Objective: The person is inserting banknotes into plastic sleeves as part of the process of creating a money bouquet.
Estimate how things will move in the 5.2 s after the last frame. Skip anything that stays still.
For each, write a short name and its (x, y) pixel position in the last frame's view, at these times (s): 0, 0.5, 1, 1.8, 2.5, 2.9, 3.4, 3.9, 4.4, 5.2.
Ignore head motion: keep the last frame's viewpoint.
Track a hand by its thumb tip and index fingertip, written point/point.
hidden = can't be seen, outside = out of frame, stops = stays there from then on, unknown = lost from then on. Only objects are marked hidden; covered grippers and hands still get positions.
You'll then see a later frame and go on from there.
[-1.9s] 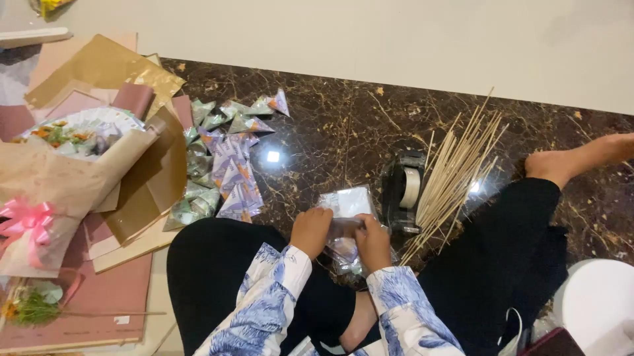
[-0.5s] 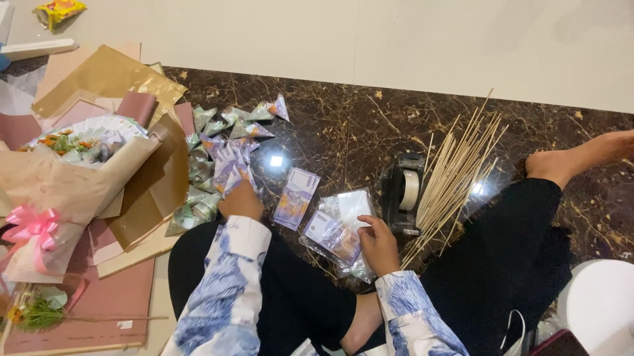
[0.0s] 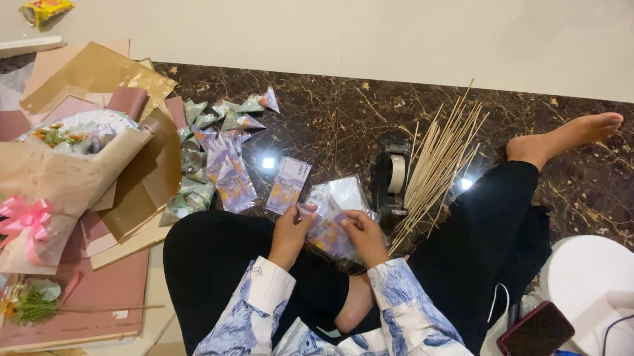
purple banknote in clear sleeve: (328, 229) (322, 233) (328, 241) (326, 257) (328, 254) (327, 256) (331, 258) (337, 243) (340, 269) (343, 268)
left hand: (313, 214)/(315, 209) (310, 222)/(309, 218) (326, 236)/(328, 217) (327, 249)/(329, 229) (325, 240)/(327, 226) (323, 242)/(327, 228) (326, 247)/(330, 232) (328, 249)/(329, 232) (338, 234)/(338, 229) (333, 234)/(334, 228)
right hand: (340, 222)/(340, 212) (324, 256)/(326, 229) (332, 243)/(338, 223) (332, 240)/(330, 233) (331, 241)/(335, 230) (333, 239)/(334, 232) (343, 230)/(343, 229) (364, 221)/(363, 219) (347, 231)/(345, 229) (344, 234)/(342, 226)

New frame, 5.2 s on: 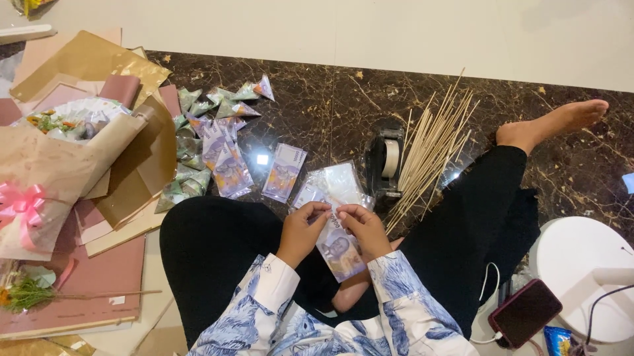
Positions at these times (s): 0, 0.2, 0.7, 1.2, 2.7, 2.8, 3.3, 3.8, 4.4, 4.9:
purple banknote in clear sleeve: (339, 247) (339, 249) (339, 248) (336, 247) (328, 243) (328, 243) (330, 238) (337, 226) (333, 223) (323, 234)
left hand: (329, 214)/(330, 208) (327, 213)/(325, 207) (329, 215)/(329, 207) (326, 212)/(328, 215) (333, 228)/(329, 204) (334, 230)/(328, 205) (327, 221)/(332, 209) (347, 230)/(341, 208) (327, 217)/(334, 211) (316, 209)/(322, 202)
right hand: (340, 215)/(338, 207) (340, 214)/(337, 207) (341, 216)/(340, 206) (336, 216)/(335, 209) (337, 228)/(337, 209) (338, 228)/(338, 210) (340, 217)/(337, 207) (343, 212)/(341, 209) (344, 217)/(345, 213) (358, 211)/(358, 207)

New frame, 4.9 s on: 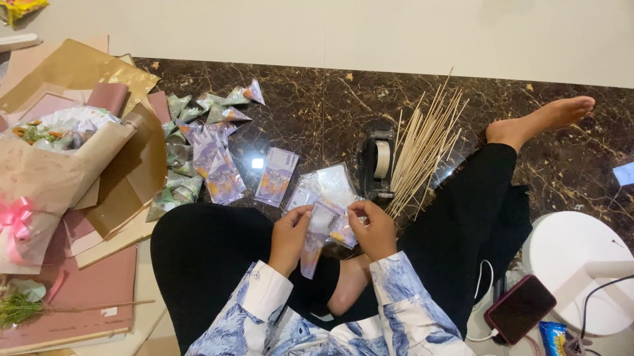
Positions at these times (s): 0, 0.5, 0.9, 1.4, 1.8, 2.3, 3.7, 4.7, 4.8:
purple banknote in clear sleeve: (316, 237) (319, 241) (318, 240) (317, 238) (313, 234) (306, 225) (301, 176) (280, 166) (281, 164)
purple banknote in clear sleeve: (342, 232) (342, 232) (342, 232) (342, 232) (342, 232) (342, 232) (342, 232) (323, 192) (323, 194)
left hand: (308, 213)/(314, 206) (312, 215)/(314, 203) (312, 215)/(314, 202) (307, 213)/(309, 202) (301, 210)/(303, 199) (288, 207)/(288, 199) (295, 195)/(293, 187) (274, 183)/(257, 170) (278, 177)/(266, 167)
right hand: (350, 213)/(350, 209) (332, 216)/(333, 212) (330, 218)/(331, 216) (328, 220)/(321, 215) (334, 220)/(315, 211) (330, 223)/(313, 220) (347, 220)/(345, 210) (347, 230)/(356, 211) (348, 224)/(354, 215)

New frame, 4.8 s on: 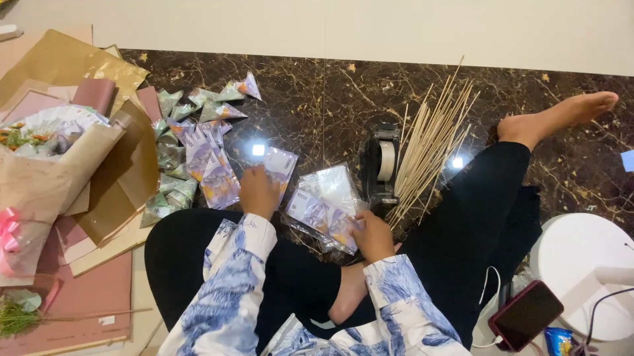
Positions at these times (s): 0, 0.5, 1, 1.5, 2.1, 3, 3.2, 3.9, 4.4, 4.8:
purple banknote in clear sleeve: (323, 220) (325, 231) (324, 246) (326, 245) (329, 231) (332, 223) (331, 220) (331, 221) (335, 242) (329, 246)
left hand: (277, 182)/(263, 171) (321, 218)/(318, 202) (330, 245)/(331, 218) (324, 242)/(325, 222) (318, 238)/(317, 215) (319, 226)/(325, 217) (322, 228)/(327, 216) (320, 230)/(323, 218) (319, 235)/(328, 224) (312, 228)/(292, 210)
right hand: (350, 231)/(357, 221) (314, 253)/(321, 232) (332, 241)/(327, 220) (338, 234)/(328, 222) (349, 222)/(357, 210) (333, 234)/(330, 233) (329, 234)/(328, 231) (340, 227)/(339, 225) (349, 230)/(340, 228) (338, 232)/(329, 222)

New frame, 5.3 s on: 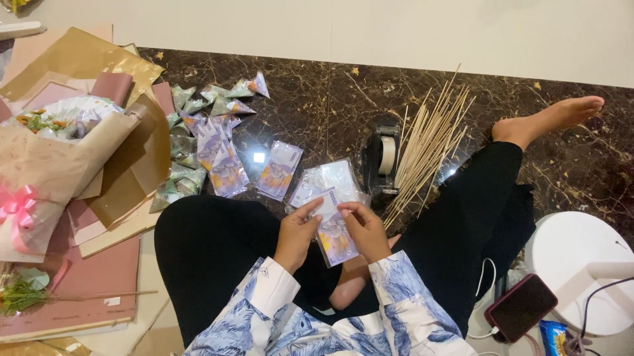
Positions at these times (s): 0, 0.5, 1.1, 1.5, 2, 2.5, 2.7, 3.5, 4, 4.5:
purple banknote in clear sleeve: (334, 227) (330, 228) (316, 218) (312, 220) (307, 188) (284, 162) (285, 159) (277, 169) stops
purple banknote: hidden hidden hidden (327, 200) (327, 200) (327, 200) (327, 200) (315, 197) (309, 199) (309, 194)
stack of clear plastic sleeves: (332, 181) (332, 181) (332, 181) (332, 181) (332, 181) (332, 181) (332, 181) (332, 181) (340, 192) (342, 199)
left hand: (322, 217)/(323, 195) (324, 217)/(324, 195) (307, 211)/(302, 189) (298, 214)/(305, 190) (297, 198)/(302, 175) (278, 174)/(279, 162) (282, 173)/(281, 158) (329, 221)/(335, 202) (327, 223)/(328, 199) (322, 197)/(322, 180)
right hand: (343, 211)/(339, 203) (331, 215)/(334, 215) (315, 229)/(313, 212) (323, 236)/(322, 225) (323, 226)/(319, 218) (325, 230)/(322, 220) (359, 219)/(358, 222) (362, 215)/(366, 213) (361, 208)/(358, 206) (366, 231)/(374, 218)

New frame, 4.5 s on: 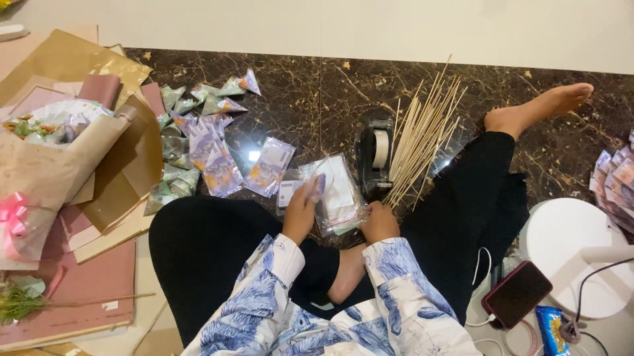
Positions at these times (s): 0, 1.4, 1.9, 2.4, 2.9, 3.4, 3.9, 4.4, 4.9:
purple banknote: (301, 191) (301, 194) (301, 195) (303, 199) (305, 200) (305, 200) (305, 200) (312, 202) (329, 205)
clear plastic sleeve: hidden (345, 209) (349, 211) (371, 182) (330, 195) (285, 200) stops
left hand: (315, 193)/(314, 176) (318, 199)/(319, 188) (317, 201)/(316, 191) (327, 226)/(322, 204) (323, 201)/(333, 197) (285, 195)/(293, 192) (298, 198)/(301, 195) (303, 197)/(304, 194) (300, 195)/(298, 193)
right hand: (360, 225)/(368, 212) (350, 216)/(360, 207) (363, 212)/(363, 203) (402, 198)/(407, 186) (356, 200)/(360, 191) (344, 210)/(333, 204) (326, 214)/(331, 214) (336, 215)/(339, 211) (360, 209)/(360, 206)

